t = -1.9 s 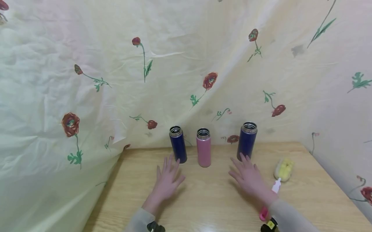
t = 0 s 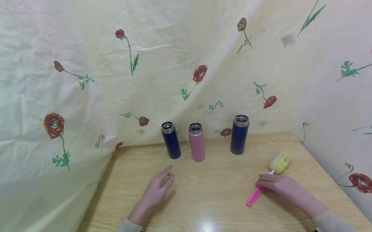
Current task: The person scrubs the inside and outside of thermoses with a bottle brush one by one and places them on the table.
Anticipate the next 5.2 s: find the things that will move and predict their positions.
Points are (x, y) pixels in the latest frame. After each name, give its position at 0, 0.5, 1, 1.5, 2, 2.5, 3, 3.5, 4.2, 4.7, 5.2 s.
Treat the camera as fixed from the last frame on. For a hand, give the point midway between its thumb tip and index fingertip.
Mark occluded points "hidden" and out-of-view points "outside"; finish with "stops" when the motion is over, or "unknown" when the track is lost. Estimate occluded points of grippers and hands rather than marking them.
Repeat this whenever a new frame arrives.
bottle brush with pink handle and yellow sponge: (267, 179) (265, 178) (264, 178) (264, 177) (265, 179) (265, 177) (264, 175) (270, 162) (268, 152) (251, 131) (221, 100)
left hand: (178, 172) (179, 173) (181, 174) (180, 175) (180, 175) (180, 175) (179, 174) (178, 170) (184, 154) (193, 140) (198, 133)
right hand: (265, 187) (266, 187) (269, 182) (263, 185) (262, 185) (262, 184) (260, 177) (266, 160) (273, 143) (273, 116) (236, 84)

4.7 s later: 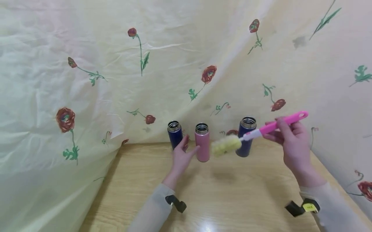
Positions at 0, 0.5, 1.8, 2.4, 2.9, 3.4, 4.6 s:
pink thermos: (203, 144) (203, 144) (203, 145) (203, 146) (203, 145) (203, 145) (203, 154)
bottle brush with pink handle and yellow sponge: (259, 133) (229, 101) (208, 108) (210, 111) (205, 123) (204, 129) (212, 152)
left hand: (199, 140) (204, 134) (206, 137) (205, 138) (205, 138) (206, 139) (211, 156)
right hand: (282, 119) (246, 85) (216, 92) (218, 97) (211, 113) (208, 121) (230, 148)

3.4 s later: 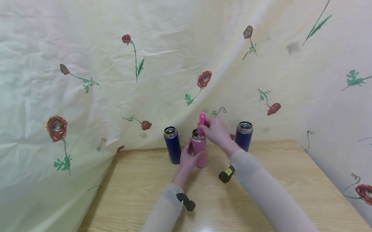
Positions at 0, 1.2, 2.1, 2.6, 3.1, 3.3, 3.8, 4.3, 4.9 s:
pink thermos: (200, 150) (200, 160) (201, 161) (202, 164) (202, 165) (203, 171) (205, 175) (209, 170) (209, 167)
bottle brush with pink handle and yellow sponge: (201, 134) (209, 157) (216, 155) (229, 156) (232, 160) (233, 162) (212, 171) (218, 162) (218, 160)
left hand: (203, 143) (208, 161) (208, 162) (208, 165) (209, 166) (208, 171) (210, 173) (215, 170) (215, 169)
right hand: (205, 125) (227, 153) (239, 148) (258, 148) unknown

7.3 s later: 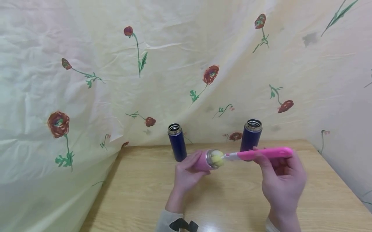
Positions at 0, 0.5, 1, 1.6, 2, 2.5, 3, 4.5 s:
pink thermos: (204, 161) (214, 174) (213, 171) (212, 168) stops
bottle brush with pink handle and yellow sponge: (237, 156) (221, 171) (222, 166) (231, 159) (232, 159) (234, 160) stops
left hand: (212, 164) (218, 173) (219, 172) (218, 169) stops
right hand: (267, 152) (239, 164) (238, 160) (253, 148) (257, 150) (260, 150) stops

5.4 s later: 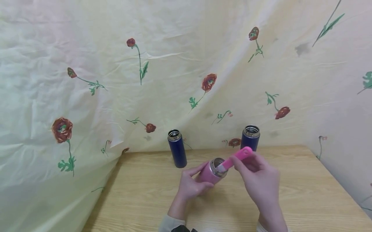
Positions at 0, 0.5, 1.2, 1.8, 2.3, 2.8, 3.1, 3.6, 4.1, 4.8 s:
pink thermos: (211, 173) (208, 170) (205, 170) (204, 169) (203, 169) (199, 165) (201, 166) (203, 167) stops
bottle brush with pink handle and yellow sponge: (222, 168) (227, 162) (238, 161) (249, 161) (254, 160) (267, 154) (275, 150) (261, 152) (260, 157) (254, 157)
left hand: (218, 174) (214, 171) (212, 171) (211, 171) (210, 171) (204, 166) (206, 167) (208, 168) stops
right hand: (240, 157) (249, 155) (266, 153) (282, 151) (289, 151) unknown

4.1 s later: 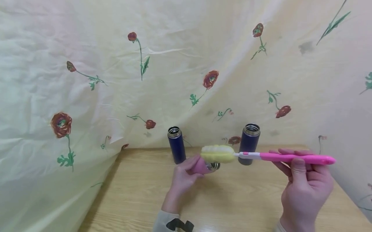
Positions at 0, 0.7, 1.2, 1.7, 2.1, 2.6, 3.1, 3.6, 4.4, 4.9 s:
right hand: (301, 153) (288, 150) (289, 151) (291, 152) (293, 151) (294, 152) (301, 150) (304, 149) (295, 149) (291, 149)

